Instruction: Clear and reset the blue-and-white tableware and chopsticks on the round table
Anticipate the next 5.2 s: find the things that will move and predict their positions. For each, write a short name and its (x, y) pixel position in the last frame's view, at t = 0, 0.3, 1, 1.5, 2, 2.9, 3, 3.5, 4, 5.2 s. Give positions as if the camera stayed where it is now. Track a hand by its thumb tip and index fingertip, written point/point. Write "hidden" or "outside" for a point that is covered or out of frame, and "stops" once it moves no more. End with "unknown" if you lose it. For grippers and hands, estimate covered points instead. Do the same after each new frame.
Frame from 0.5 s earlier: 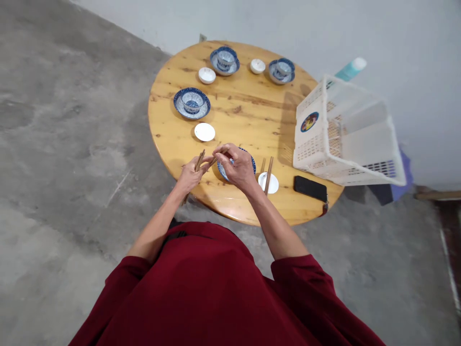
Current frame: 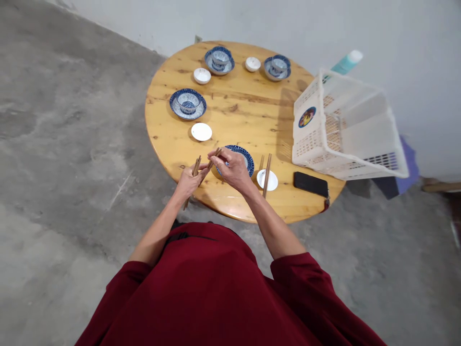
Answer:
pair of wooden chopsticks: (211, 163) (211, 163) (218, 154) (187, 169) (193, 140) (200, 120) stops
pair of wooden chopsticks: (194, 176) (195, 172) (186, 173) (149, 199) (154, 167) (168, 142) (169, 141) (167, 135) (177, 129) (185, 130)
pair of wooden chopsticks: (192, 178) (195, 173) (185, 174) (147, 200) (153, 169) (167, 143) (167, 141) (166, 135) (176, 129) (184, 130)
left hand: (212, 169)/(212, 168) (211, 170)/(210, 168) (198, 177)/(198, 184) (169, 190)/(171, 199) (173, 158)/(172, 166) (185, 137)/(181, 145) (185, 135)/(181, 144) (183, 132)/(179, 140) (183, 133)/(178, 138) (187, 134)/(183, 139)
right hand: (211, 157)/(207, 159) (211, 159)/(207, 162) (227, 140)/(226, 146) (206, 152)/(208, 155) (211, 130)/(213, 131) (213, 118)/(213, 120) (213, 118)/(213, 119) (219, 125)/(216, 125) (190, 137)/(188, 141) (187, 132)/(185, 136)

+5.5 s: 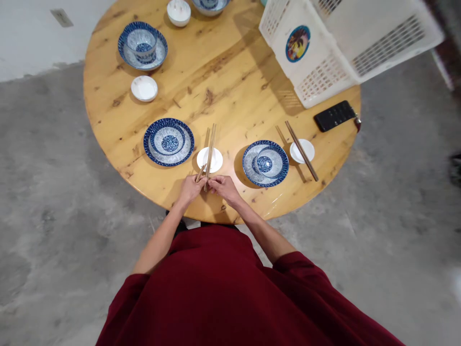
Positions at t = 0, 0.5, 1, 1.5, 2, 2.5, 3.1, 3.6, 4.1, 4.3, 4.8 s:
pair of wooden chopsticks: (210, 156) (210, 157) (210, 157) (210, 157) (208, 158) (208, 167) stops
pair of wooden chopsticks: (199, 177) (197, 178) (192, 196) (192, 196) (188, 197) (171, 192) (86, 245) (4, 290) (29, 209) (23, 170) (24, 102)
pair of wooden chopsticks: (198, 178) (196, 179) (191, 198) (191, 198) (188, 199) (170, 194) (84, 247) outside (27, 209) (21, 171) (21, 102)
left hand: (206, 179)/(205, 186) (205, 179)/(203, 188) (212, 179)/(208, 186) (210, 181)/(207, 187) (207, 181)/(205, 189) (183, 177)/(188, 187) (77, 219)/(112, 213) outside/(30, 249) (10, 204)/(47, 195) (11, 160)/(37, 167) (15, 102)/(41, 116)
right hand: (209, 182)/(208, 186) (214, 178)/(215, 183) (221, 142)/(220, 145) (212, 139)/(214, 140) (212, 141)/(213, 144) (225, 143)/(223, 143) (133, 245)/(131, 233) (80, 275)/(84, 274) (42, 232)/(64, 238) (36, 195)/(58, 205) (30, 142)/(48, 152)

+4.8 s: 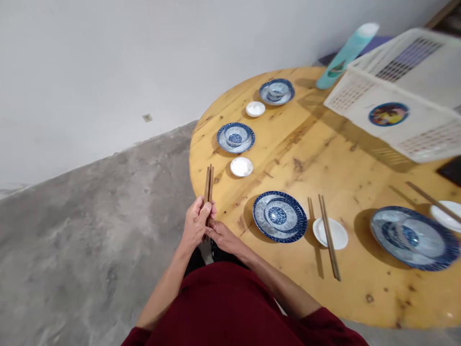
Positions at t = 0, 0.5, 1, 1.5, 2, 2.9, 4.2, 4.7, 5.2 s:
pair of wooden chopsticks: (208, 199) (215, 158) (217, 149) (220, 152) (206, 155) (237, 163) (241, 162) stops
pair of wooden chopsticks: (206, 199) (210, 155) (212, 149) (217, 150) (207, 142) (203, 165) (217, 166) (216, 166) (208, 162)
left hand: (211, 202)/(213, 206) (206, 165)/(206, 173) (205, 156)/(209, 162) (212, 154)/(218, 159) (206, 145)/(210, 150) (206, 167)/(203, 176) (222, 168)/(220, 173) (220, 168)/(219, 174) (213, 160)/(211, 168)
right hand: (199, 228)/(200, 232) (216, 156)/(216, 152) (215, 135)/(215, 142) (219, 141)/(218, 145) (213, 143)/(209, 147) (258, 148)/(258, 153) (263, 151)/(266, 150) (262, 151)/(263, 150) (268, 152)/(267, 156)

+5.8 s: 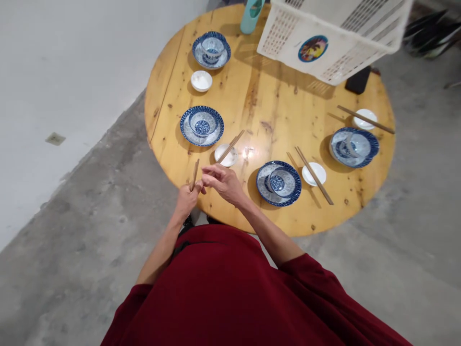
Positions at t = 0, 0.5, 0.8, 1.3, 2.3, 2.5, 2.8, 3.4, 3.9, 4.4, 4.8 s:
pair of wooden chopsticks: (194, 180) (187, 175) (189, 171) (191, 168) (184, 180) (173, 194) (162, 196) (154, 177) (155, 121) (146, 105) (126, 88)
left hand: (203, 181)/(205, 194) (198, 175)/(196, 180) (194, 172)/(198, 166) (192, 172)/(199, 171) (184, 190)/(189, 196) (172, 202)/(179, 209) (153, 216)/(167, 216) (141, 193)/(156, 199) (134, 132)/(144, 145) (127, 115)/(134, 129) (104, 94)/(113, 109)
right hand: (203, 177)/(202, 175) (184, 174)/(189, 184) (191, 164)/(193, 173) (191, 166)/(193, 174) (179, 164)/(188, 173) (172, 169)/(179, 173) (164, 170)/(170, 171) (158, 152)/(163, 156) (163, 106)/(168, 115) (151, 86)/(156, 98) (136, 74)/(141, 85)

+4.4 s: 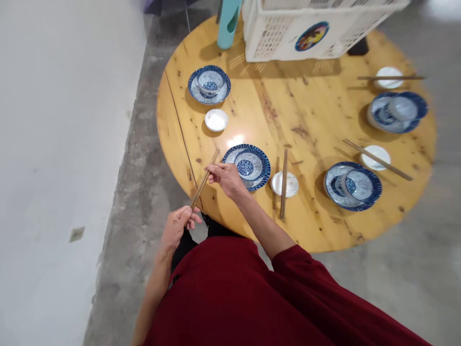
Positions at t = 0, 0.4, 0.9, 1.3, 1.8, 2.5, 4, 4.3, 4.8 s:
pair of wooden chopsticks: (203, 184) (178, 179) (182, 163) (194, 141) (214, 112) stops
left hand: (193, 207)/(199, 212) (161, 199)/(169, 205) (163, 175)/(170, 184) (176, 153)/(178, 165) (194, 119)/(193, 128) (193, 122)/(194, 128) (194, 120)/(190, 127) (194, 121)/(191, 127) (192, 116)/(188, 124)
right hand: (204, 165)/(207, 170) (184, 161)/(188, 166) (190, 143)/(193, 149) (202, 123)/(203, 132) (224, 100)/(227, 106) (224, 103)/(226, 108) (224, 100)/(225, 107) (225, 101)/(225, 107) (228, 95)/(227, 109)

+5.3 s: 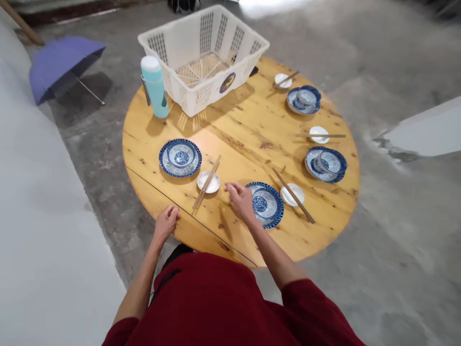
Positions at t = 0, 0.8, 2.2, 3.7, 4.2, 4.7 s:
pair of wooden chopsticks: (207, 183) (207, 183) (207, 183) (207, 183) (211, 171) (230, 165)
right hand: (228, 185)/(224, 190) (231, 223)/(229, 233) (280, 276)/(272, 275) unknown

